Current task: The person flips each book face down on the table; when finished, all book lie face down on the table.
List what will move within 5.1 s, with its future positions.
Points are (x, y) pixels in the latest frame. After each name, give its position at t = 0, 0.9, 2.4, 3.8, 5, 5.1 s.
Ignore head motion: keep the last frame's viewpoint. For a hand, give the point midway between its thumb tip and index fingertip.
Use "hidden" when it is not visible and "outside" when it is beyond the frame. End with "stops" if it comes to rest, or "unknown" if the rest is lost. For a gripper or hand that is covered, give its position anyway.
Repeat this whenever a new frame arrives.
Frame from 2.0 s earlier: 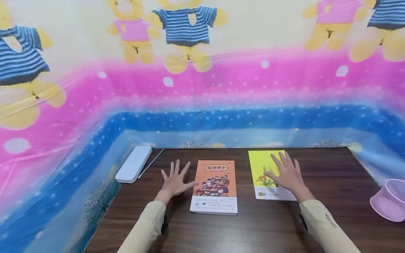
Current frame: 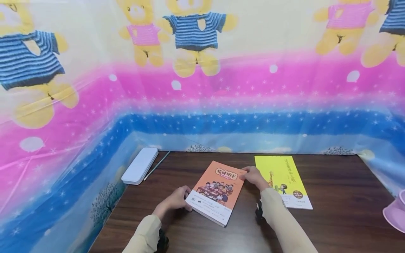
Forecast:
orange book: (216, 193) (216, 187) (218, 162) (214, 171) (217, 181) (217, 182)
left hand: (189, 198) (187, 187) (185, 168) (183, 176) (189, 193) (190, 194)
right hand: (235, 171) (235, 164) (237, 151) (236, 154) (233, 164) (233, 165)

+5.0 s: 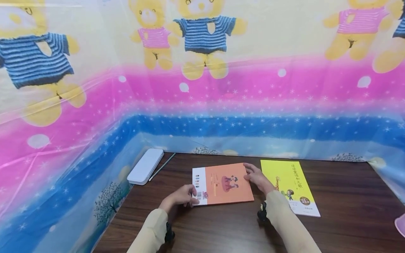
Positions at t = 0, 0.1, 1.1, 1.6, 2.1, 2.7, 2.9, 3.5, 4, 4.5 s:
left hand: (194, 195) (195, 196) (193, 172) (192, 173) (187, 186) (189, 192) (189, 192) (193, 195) (199, 194) (201, 193)
right hand: (239, 167) (239, 168) (243, 181) (243, 180) (240, 173) (243, 173) (243, 173) (241, 168) (238, 165) (237, 166)

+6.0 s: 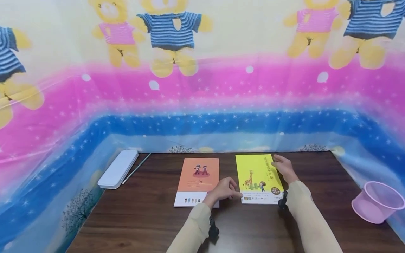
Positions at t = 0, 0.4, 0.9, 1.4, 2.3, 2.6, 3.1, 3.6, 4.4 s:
left hand: (233, 189) (236, 193) (236, 192) (236, 192) (231, 190) (231, 189) (233, 187) (226, 181) (222, 176)
right hand: (266, 158) (267, 156) (264, 155) (264, 157) (265, 159) (265, 159) (270, 157) (273, 159) (275, 157)

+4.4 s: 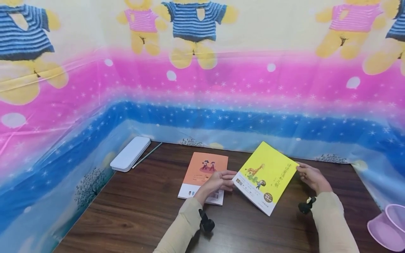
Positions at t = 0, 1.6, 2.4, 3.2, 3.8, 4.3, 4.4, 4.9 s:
yellow book: (266, 177) (280, 159) (271, 169) (268, 180) (263, 184) (266, 185) stops
left hand: (231, 175) (235, 167) (233, 178) (241, 198) (240, 203) (241, 198) (240, 192) (231, 167)
right hand: (288, 162) (297, 141) (294, 149) (284, 153) (278, 157) (286, 158) (290, 160) (302, 179)

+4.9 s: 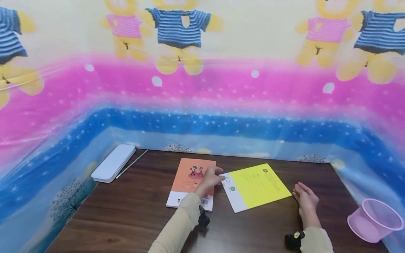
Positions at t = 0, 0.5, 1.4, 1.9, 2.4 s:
left hand: (219, 171) (220, 174) (224, 194) (230, 206) unknown
right hand: (287, 180) (283, 186) (273, 175) (268, 169) unknown

